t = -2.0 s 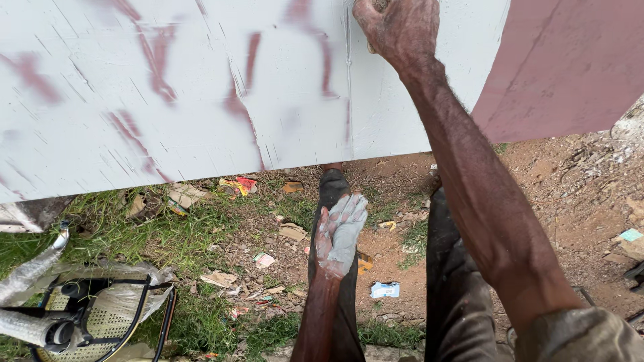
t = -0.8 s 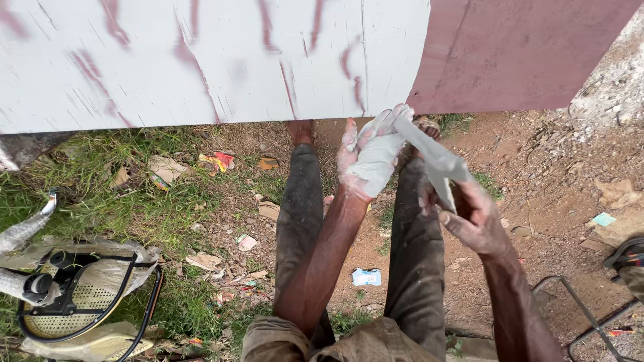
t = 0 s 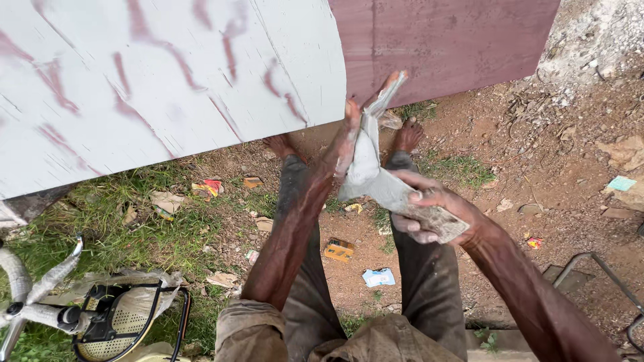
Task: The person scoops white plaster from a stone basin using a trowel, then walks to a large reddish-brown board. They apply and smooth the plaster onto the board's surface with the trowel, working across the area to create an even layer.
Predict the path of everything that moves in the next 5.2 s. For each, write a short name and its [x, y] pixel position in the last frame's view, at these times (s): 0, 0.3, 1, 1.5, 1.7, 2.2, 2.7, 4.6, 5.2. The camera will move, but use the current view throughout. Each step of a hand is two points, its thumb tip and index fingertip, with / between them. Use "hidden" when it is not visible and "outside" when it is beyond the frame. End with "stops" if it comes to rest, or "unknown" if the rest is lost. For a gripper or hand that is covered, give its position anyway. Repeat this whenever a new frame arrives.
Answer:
plaster-coated T-shaped trowel: [394, 189] [382, 136] [372, 56] [368, 20] [377, 65] [365, 139] [342, 181] hidden [385, 126]
left hand: [340, 112]/[377, 101] [308, 144]/[339, 131] [308, 149]/[333, 140] [313, 151]/[336, 141] [312, 155]/[333, 145] [298, 163]/[316, 156] [314, 155]/[340, 146] [331, 143]/[347, 137] [318, 159]/[332, 152]
right hand: [414, 197]/[379, 177] [409, 164]/[368, 153] [365, 16]/outside [367, 50]/[376, 10] [373, 104]/[381, 66] [356, 168]/[365, 140] [346, 217]/[345, 181] unknown

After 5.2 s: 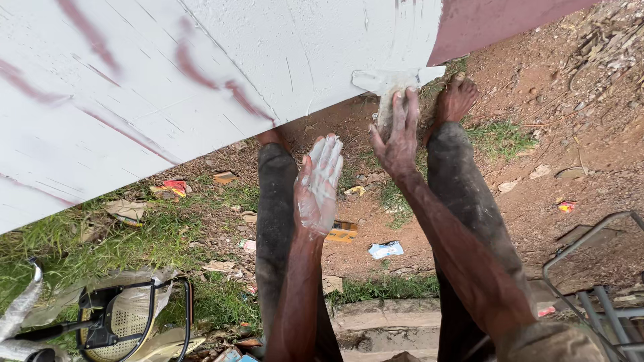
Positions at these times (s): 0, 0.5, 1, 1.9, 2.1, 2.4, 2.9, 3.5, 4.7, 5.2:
plaster-coated T-shaped trowel: [396, 88] [379, 160] [374, 77] outside outside [309, 0] [428, 151] [501, 128] outside outside
left hand: [303, 160]/[323, 139] [341, 98]/[377, 87] [244, 137]/[289, 96] [310, 136]/[351, 113] [310, 141]/[350, 118] [297, 166]/[333, 143] [312, 140]/[336, 117] [325, 63]/outside outside [362, 122]/[395, 99]
right hand: [372, 127]/[399, 91] [388, 214]/[387, 167] [376, 114]/[380, 62] unknown

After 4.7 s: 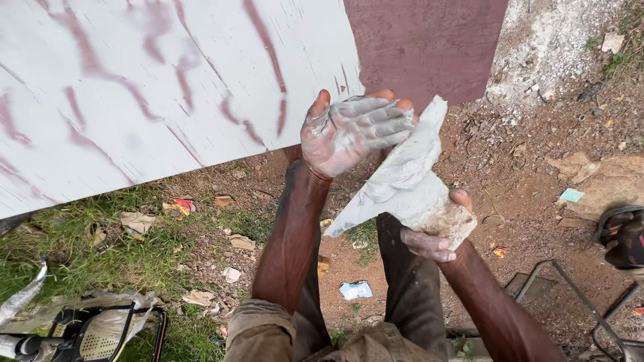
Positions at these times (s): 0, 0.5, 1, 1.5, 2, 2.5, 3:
plaster-coated T-shaped trowel: [411, 187] [391, 36] [386, 40] [382, 42] [383, 129] [366, 167] [381, 187]
left hand: [323, 89]/[392, 101] [315, 151]/[339, 143] [338, 161]/[358, 160] [329, 162]/[351, 159] [323, 169]/[340, 163] [322, 166]/[338, 162] [306, 152]/[331, 136]
right hand: [464, 193]/[399, 176] [398, 68]/[394, 30] unknown

